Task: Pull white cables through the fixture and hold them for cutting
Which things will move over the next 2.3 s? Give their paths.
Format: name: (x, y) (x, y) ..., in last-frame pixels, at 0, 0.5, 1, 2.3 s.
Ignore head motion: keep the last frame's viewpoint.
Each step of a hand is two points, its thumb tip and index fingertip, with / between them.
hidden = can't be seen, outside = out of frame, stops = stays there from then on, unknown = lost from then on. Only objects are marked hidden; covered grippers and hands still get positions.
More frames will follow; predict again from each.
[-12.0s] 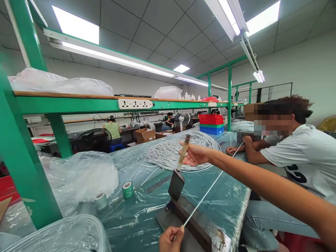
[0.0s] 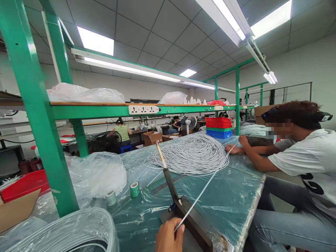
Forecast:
cutter lever with blade and pale handle: (165, 169) (165, 169) (165, 169) (201, 204)
white cable: (204, 190) (219, 184) stops
left hand: (181, 225)/(183, 222) (190, 215)/(189, 226) (189, 218)/(186, 232) (190, 218)/(186, 232)

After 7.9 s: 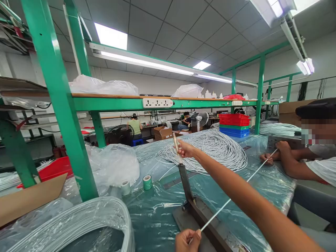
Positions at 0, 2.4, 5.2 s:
white cable: hidden (186, 218) (241, 192)
right hand: (179, 138)/(175, 148) (180, 152)/(178, 158) unknown

